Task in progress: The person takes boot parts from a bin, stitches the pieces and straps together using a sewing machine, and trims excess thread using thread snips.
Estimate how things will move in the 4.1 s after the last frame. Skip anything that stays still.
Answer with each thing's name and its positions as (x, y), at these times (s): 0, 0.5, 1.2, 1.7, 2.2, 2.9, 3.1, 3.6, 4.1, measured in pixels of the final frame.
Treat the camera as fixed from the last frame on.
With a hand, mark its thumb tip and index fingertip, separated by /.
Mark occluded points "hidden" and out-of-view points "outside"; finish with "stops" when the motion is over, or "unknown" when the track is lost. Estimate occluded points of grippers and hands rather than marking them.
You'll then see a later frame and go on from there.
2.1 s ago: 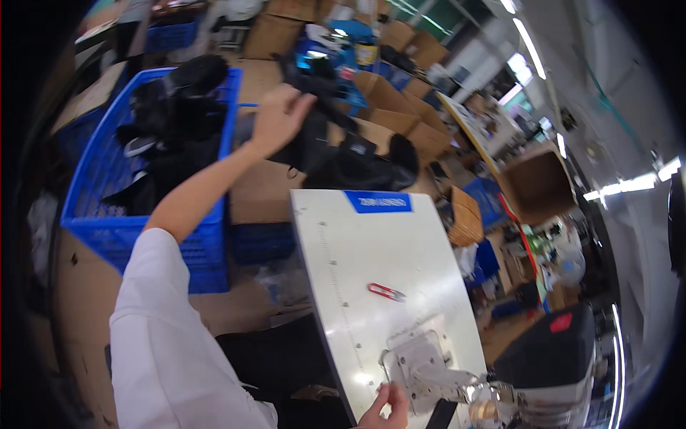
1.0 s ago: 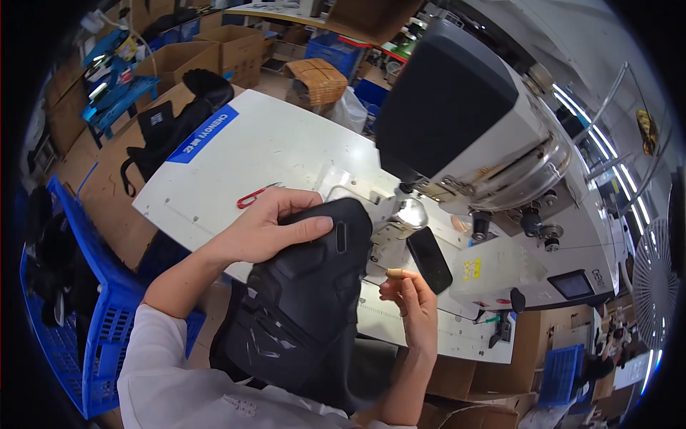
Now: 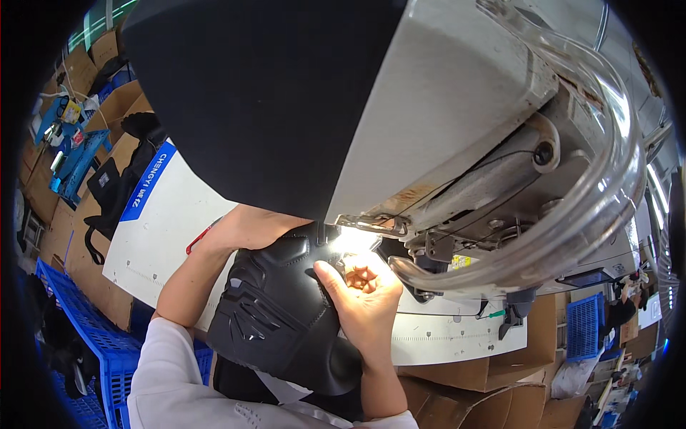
black boot upper with strap: (287, 306) (282, 304) (289, 305) (293, 304) (305, 300) (318, 278) (313, 274) (308, 278) (295, 287)
red thread snips: (198, 239) (198, 239) (198, 239) (198, 239) (198, 239) (198, 239) (198, 239) (198, 239) (163, 244)
left hand: (313, 215)/(319, 203) (311, 216)/(314, 205) (304, 210)/(309, 203) (299, 204)/(307, 197) (299, 201)/(307, 192) (355, 357)/(376, 323) (349, 355)/(374, 323) (260, 362)/(304, 307) (155, 283)/(156, 243)
right hand: (324, 269)/(338, 272) (324, 268)/(339, 273) (339, 302)/(338, 297) (343, 287)/(349, 288) (355, 278)/(361, 282) (365, 274)/(370, 274) (359, 272)/(365, 272) (351, 269)/(354, 270) (345, 266)/(346, 276)

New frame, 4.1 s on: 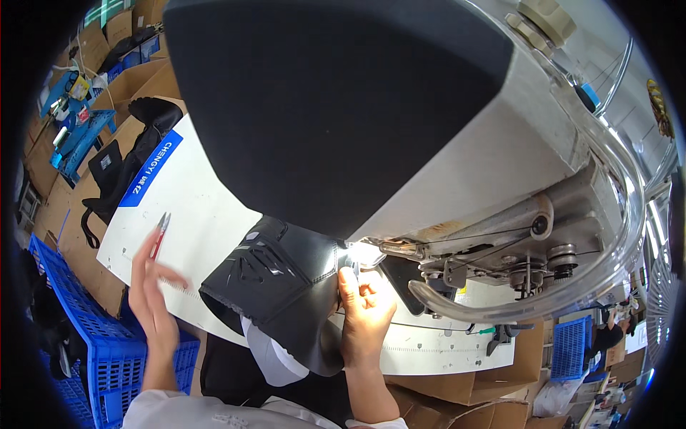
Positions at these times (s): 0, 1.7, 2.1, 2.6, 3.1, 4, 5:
black boot upper with strap: (289, 290) (278, 274) (284, 278) (296, 284) (305, 288) (292, 273) (269, 266)
left hand: (148, 275)/(152, 234) (262, 242)/(251, 191) (259, 249)/(247, 198) (272, 284)/(245, 237) (312, 331)/(277, 302) (272, 239)/(255, 191) (277, 219)/(286, 186)
right hand: (342, 273)/(342, 283) (327, 270)/(321, 278) (331, 273)/(328, 277) (340, 287)/(351, 279) (366, 284)/(377, 277) (334, 274)/(356, 287) (305, 276)/(304, 290)

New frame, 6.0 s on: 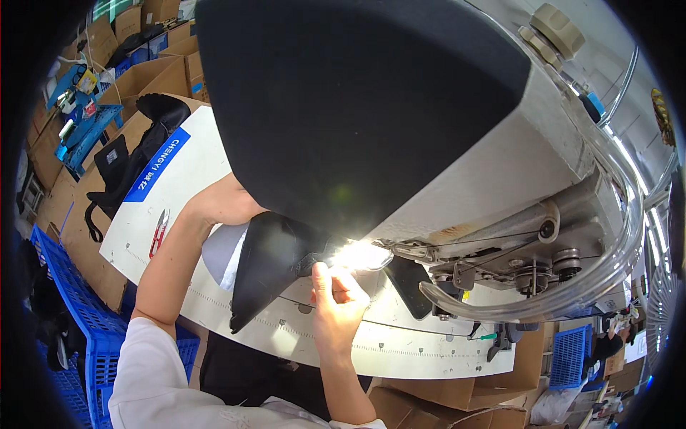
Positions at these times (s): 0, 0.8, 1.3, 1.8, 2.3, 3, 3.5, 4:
black boot upper with strap: (272, 255) (303, 282) (308, 305) (307, 304) (300, 300) (305, 301) (311, 306) (310, 300)
left hand: (283, 205)/(292, 185) (287, 262)/(276, 230) (343, 267)/(309, 254) (331, 260)/(322, 234) (335, 250)/(325, 233) (330, 276)/(306, 253) (325, 280)/(338, 282) (323, 263)/(316, 272)
right hand: (316, 266)/(311, 280) (343, 286)/(340, 286) (340, 294)/(349, 293) (335, 297)/(341, 297) (332, 292)/(338, 296) (339, 321)/(308, 326) (337, 323)/(308, 334) (339, 311)/(300, 325)

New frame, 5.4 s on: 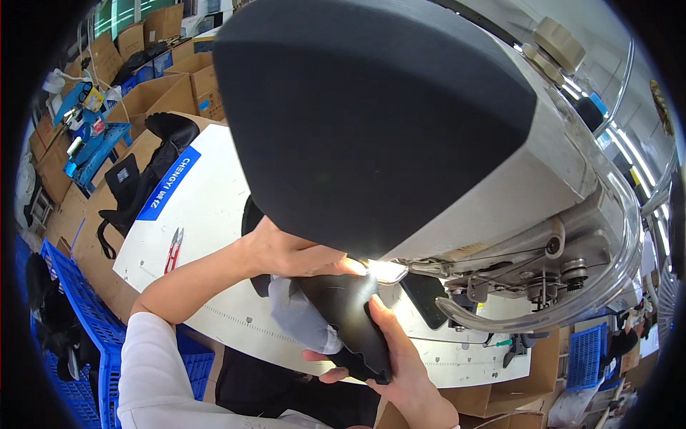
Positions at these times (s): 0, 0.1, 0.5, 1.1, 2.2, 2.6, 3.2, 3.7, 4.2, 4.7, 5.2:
black boot upper with strap: (330, 298) (329, 296) (332, 290) (328, 288) (261, 255) (238, 307) (307, 298) (317, 284) (323, 287) (308, 298) (309, 300)
left hand: (345, 269)/(339, 249) (341, 268)/(343, 249) (349, 264)/(357, 245) (348, 257)/(348, 240) (179, 270)/(200, 255) (218, 366)/(204, 276) (308, 248)/(310, 231) (332, 215)/(334, 208) (303, 219)/(307, 201) (359, 289)/(314, 279) (352, 278)/(351, 259)
right hand: (377, 300)/(328, 301) (372, 301)/(325, 304) (375, 295)/(326, 297) (368, 293)/(323, 295) (277, 311)/(291, 308) (267, 329)/(282, 321) (353, 297)/(355, 296) (367, 286)/(369, 293) (355, 309)/(356, 304) (341, 303)/(348, 319) (347, 305)/(345, 314)

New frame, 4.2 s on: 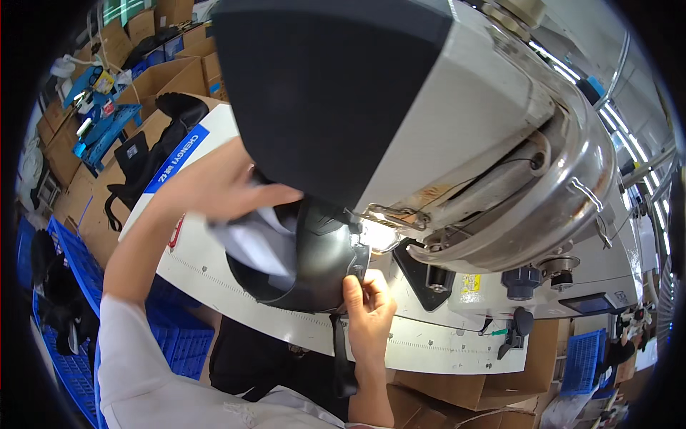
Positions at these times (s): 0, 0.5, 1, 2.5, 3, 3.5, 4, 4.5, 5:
black boot upper with strap: (313, 252) (299, 264) (300, 266) (297, 256) (311, 218) (311, 245) (308, 244) (319, 248) (323, 279)
left hand: (295, 181)/(300, 166) (349, 257)/(306, 244) (342, 245)/(343, 226) (343, 237)/(334, 232) (315, 282)/(315, 273) (332, 289)/(358, 275) (335, 284)/(350, 272) (336, 268)/(348, 259) (330, 257)/(331, 248)
right hand: (346, 279)/(347, 274) (332, 271)/(339, 289) (338, 274)/(336, 284) (339, 265)/(340, 276) (341, 298)/(348, 300) (344, 304)/(357, 305) (355, 300)/(362, 301) (354, 287)/(362, 293) (354, 278)/(359, 281)

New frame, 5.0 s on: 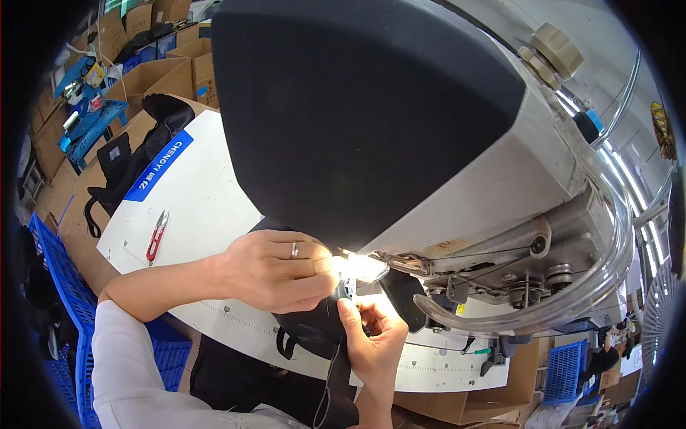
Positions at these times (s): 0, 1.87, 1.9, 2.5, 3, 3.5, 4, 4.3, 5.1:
black boot upper with strap: (311, 306) (320, 288) (319, 288) (301, 275) (311, 278) (306, 272) (315, 271) (304, 270) (303, 273)
left hand: (319, 283)/(320, 276) (335, 293)/(334, 288) (334, 292)/(332, 288) (351, 351)/(348, 302) (343, 328)/(345, 328) (314, 321)/(333, 320) (300, 324)/(317, 301) (290, 319)/(307, 290) (285, 312)/(305, 283)
right hand: (342, 303)/(347, 307) (397, 293)/(400, 277) (396, 293)/(400, 276) (371, 283)/(381, 280) (394, 270)/(384, 278) (391, 268)/(379, 250) (377, 265)/(373, 262) (377, 266)/(376, 268) (383, 273)/(389, 264)

